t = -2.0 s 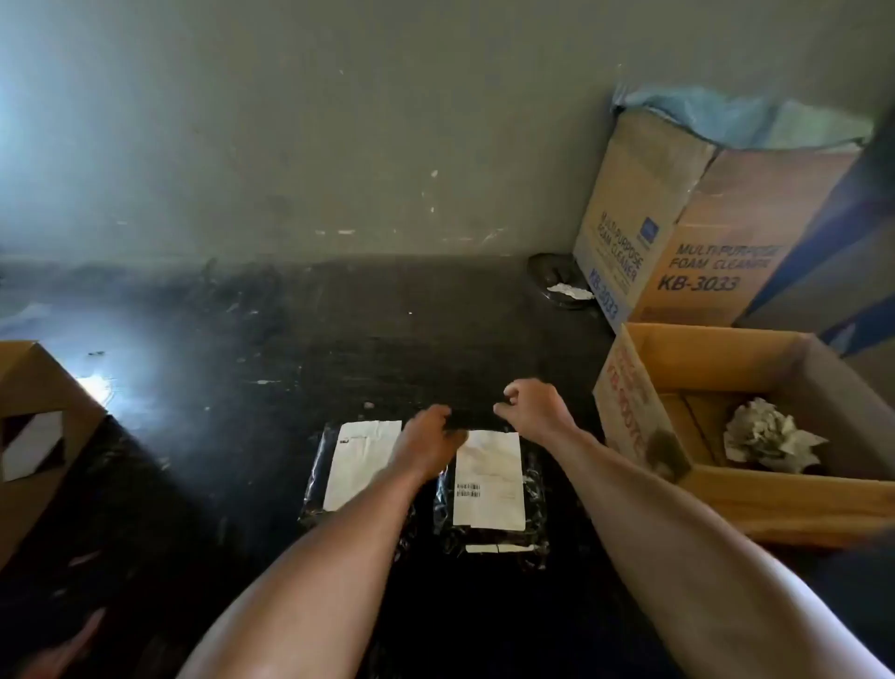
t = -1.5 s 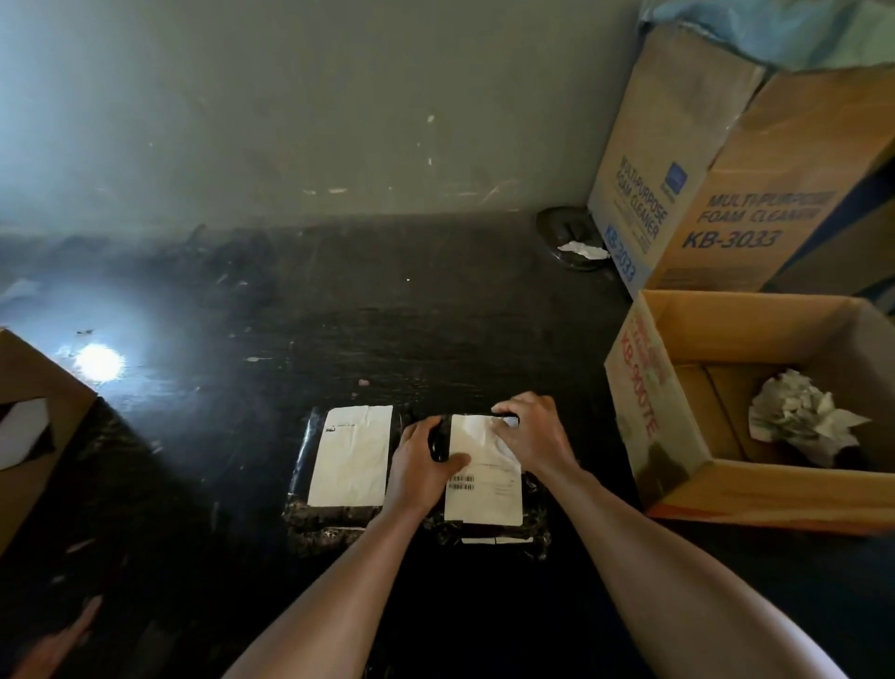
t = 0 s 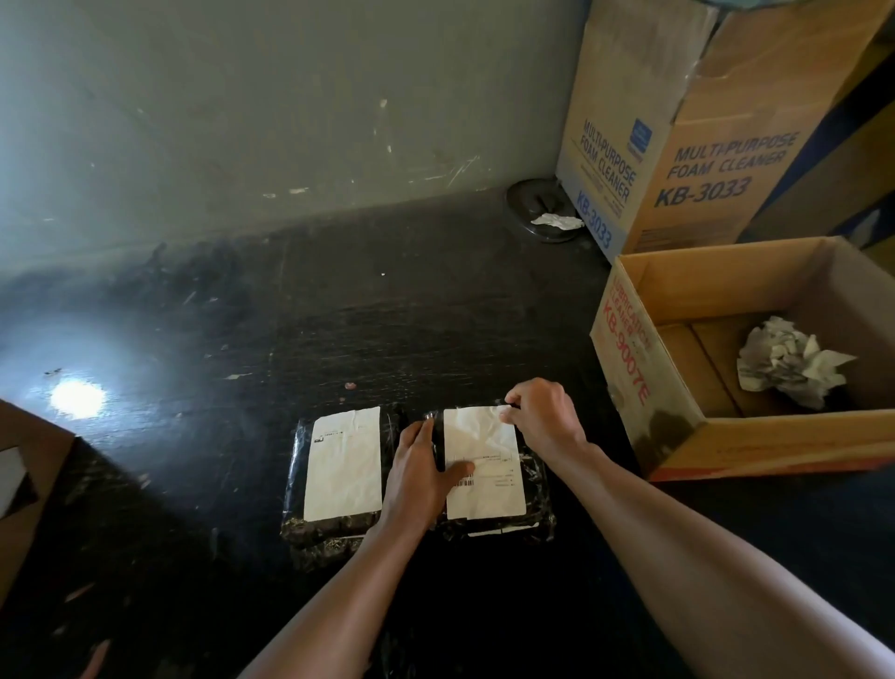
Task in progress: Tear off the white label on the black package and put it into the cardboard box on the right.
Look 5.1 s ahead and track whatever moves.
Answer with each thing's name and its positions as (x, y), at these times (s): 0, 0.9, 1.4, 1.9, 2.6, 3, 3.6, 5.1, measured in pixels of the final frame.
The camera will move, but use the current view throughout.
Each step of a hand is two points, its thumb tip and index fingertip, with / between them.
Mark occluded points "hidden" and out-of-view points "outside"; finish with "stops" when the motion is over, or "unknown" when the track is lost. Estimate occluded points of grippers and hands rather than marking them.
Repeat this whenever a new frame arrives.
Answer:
left hand: (473, 460)/(428, 413) (469, 460)/(427, 415) (474, 463)/(427, 421) (478, 465)/(426, 421) (481, 466)/(429, 427) (480, 471)/(429, 423) (492, 462)/(435, 425) (461, 486)/(452, 421)
right hand: (502, 410)/(510, 399) (507, 404)/(509, 405) (510, 407)/(508, 402) (515, 402)/(514, 411) (511, 406)/(506, 415) (501, 410)/(513, 391) (498, 404)/(493, 410) (511, 417)/(507, 417)

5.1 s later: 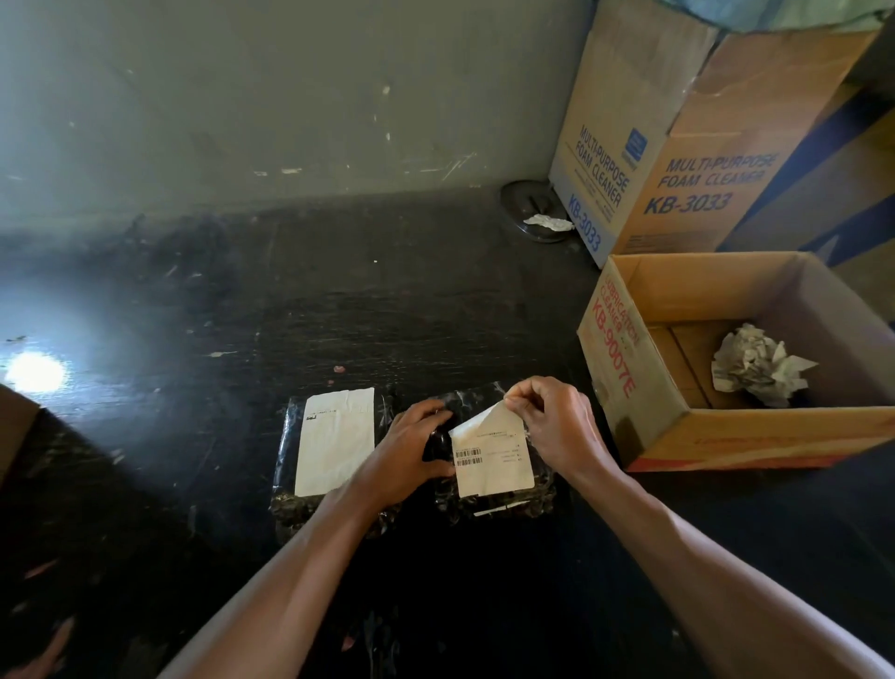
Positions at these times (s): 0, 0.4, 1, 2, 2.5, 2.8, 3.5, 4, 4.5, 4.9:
white barcode label: (491, 451) (490, 452) (489, 457) (660, 343) (728, 345) (700, 347) (681, 361) (668, 390) (668, 390) hidden
black plastic-wrapped package: (492, 448) (491, 449) (490, 445) (497, 451) (511, 461) stops
left hand: (454, 466)/(447, 405) (451, 456)/(453, 404) (448, 454)/(453, 407) (504, 405)/(502, 373) (662, 357)/(657, 317) (673, 354)/(652, 310) (672, 356)/(651, 306) (675, 355)/(650, 305) (590, 325)/(564, 295) (496, 423)/(463, 388)
right hand: (508, 400)/(505, 400) (505, 403)/(504, 401) (519, 419)/(516, 411) (705, 328)/(703, 311) (766, 330)/(762, 329) (732, 342)/(725, 347) (697, 352)/(706, 368) (693, 351)/(705, 352) (669, 348)/(694, 333) (549, 395)/(566, 361)

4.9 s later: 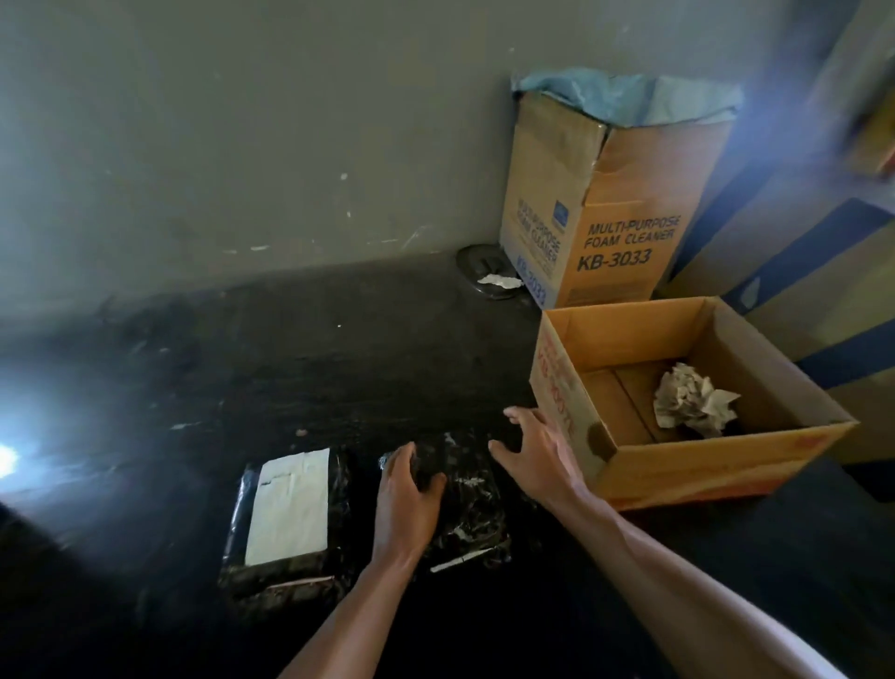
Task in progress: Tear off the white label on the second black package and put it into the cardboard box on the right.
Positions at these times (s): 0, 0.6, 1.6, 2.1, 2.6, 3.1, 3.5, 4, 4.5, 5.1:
black plastic-wrapped package: (452, 500) (441, 501) (452, 637) (458, 665) (453, 637) stops
left hand: (442, 472)/(412, 440) (429, 526)/(385, 491) outside/(376, 623) outside/(387, 639) (420, 617)/(378, 569) (428, 509)/(391, 478) (432, 496)/(399, 458) stops
right hand: (490, 440)/(506, 407) (457, 509)/(488, 479) outside/(500, 626) outside/(502, 655) (468, 624)/(509, 565) (463, 498)/(483, 461) (449, 460)/(455, 433) (443, 451)/(440, 448) (443, 451)/(443, 447) (446, 453)/(447, 445)

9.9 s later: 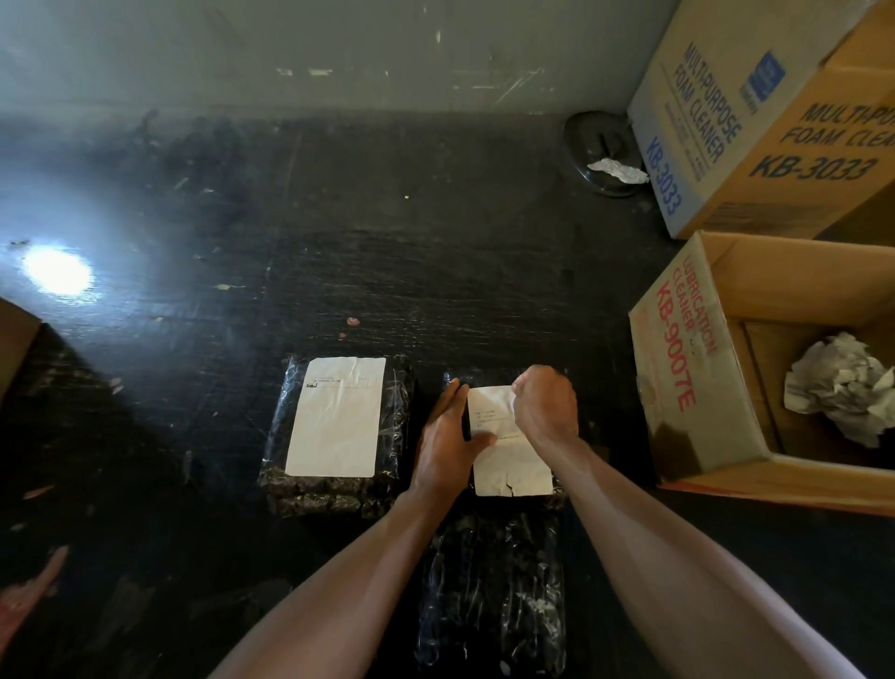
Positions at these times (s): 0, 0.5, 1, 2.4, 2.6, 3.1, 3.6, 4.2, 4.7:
white label with small tear: (509, 441) (509, 441) (509, 441) (512, 441) (513, 441) (518, 418) (526, 407) stops
black plastic-wrapped package: (505, 442) (505, 442) (505, 442) (505, 442) (505, 442) (514, 418) (523, 404) stops
left hand: (489, 434)/(459, 382) (491, 435)/(459, 381) (490, 433)/(459, 382) (503, 437)/(465, 374) (499, 437)/(467, 386) (509, 441)/(472, 372) (516, 422)/(471, 370) (522, 424)/(484, 379) (518, 422)/(473, 370)
right hand: (518, 392)/(517, 388) (522, 386)/(519, 381) (522, 383)/(517, 383) (514, 399)/(510, 405) (520, 396)/(514, 401) (524, 365)/(523, 364) (529, 367)/(527, 373) (527, 383)/(523, 385) (546, 380)/(543, 383)

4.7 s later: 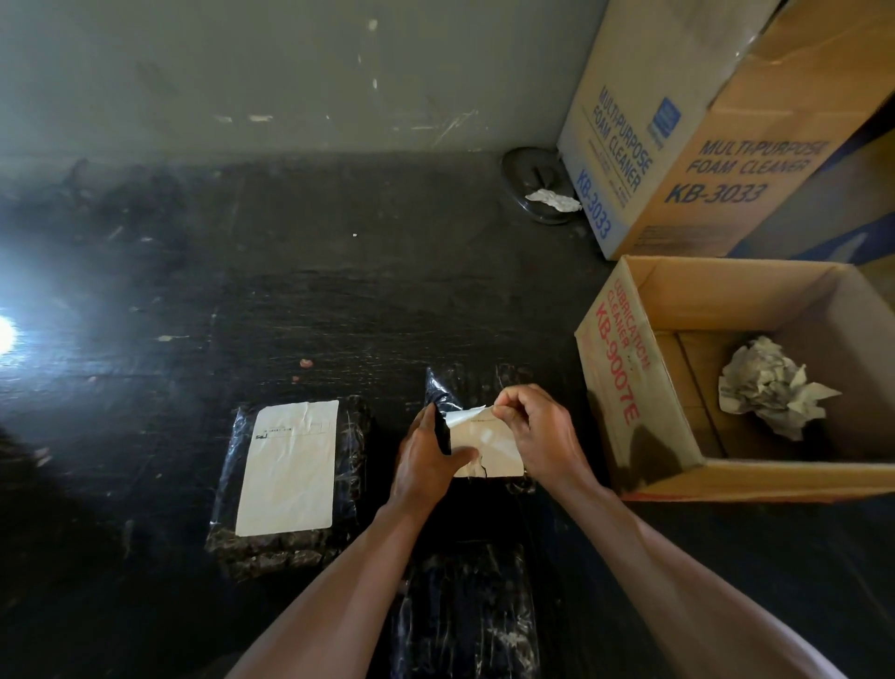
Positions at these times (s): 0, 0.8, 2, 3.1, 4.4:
white label with small tear: (485, 442) (488, 437) (595, 429) (742, 416) (724, 432)
black plastic-wrapped package: (481, 427) (483, 428) (494, 428) (510, 426) (510, 426)
left hand: (477, 452)/(430, 404) (469, 392)/(452, 354) (474, 396)/(451, 359) (761, 470)/(688, 380) (746, 475)/(682, 347)
right hand: (498, 408)/(495, 412) (505, 402)/(504, 398) (650, 443)/(654, 434) (752, 406)/(761, 409) (721, 394)/(734, 403)

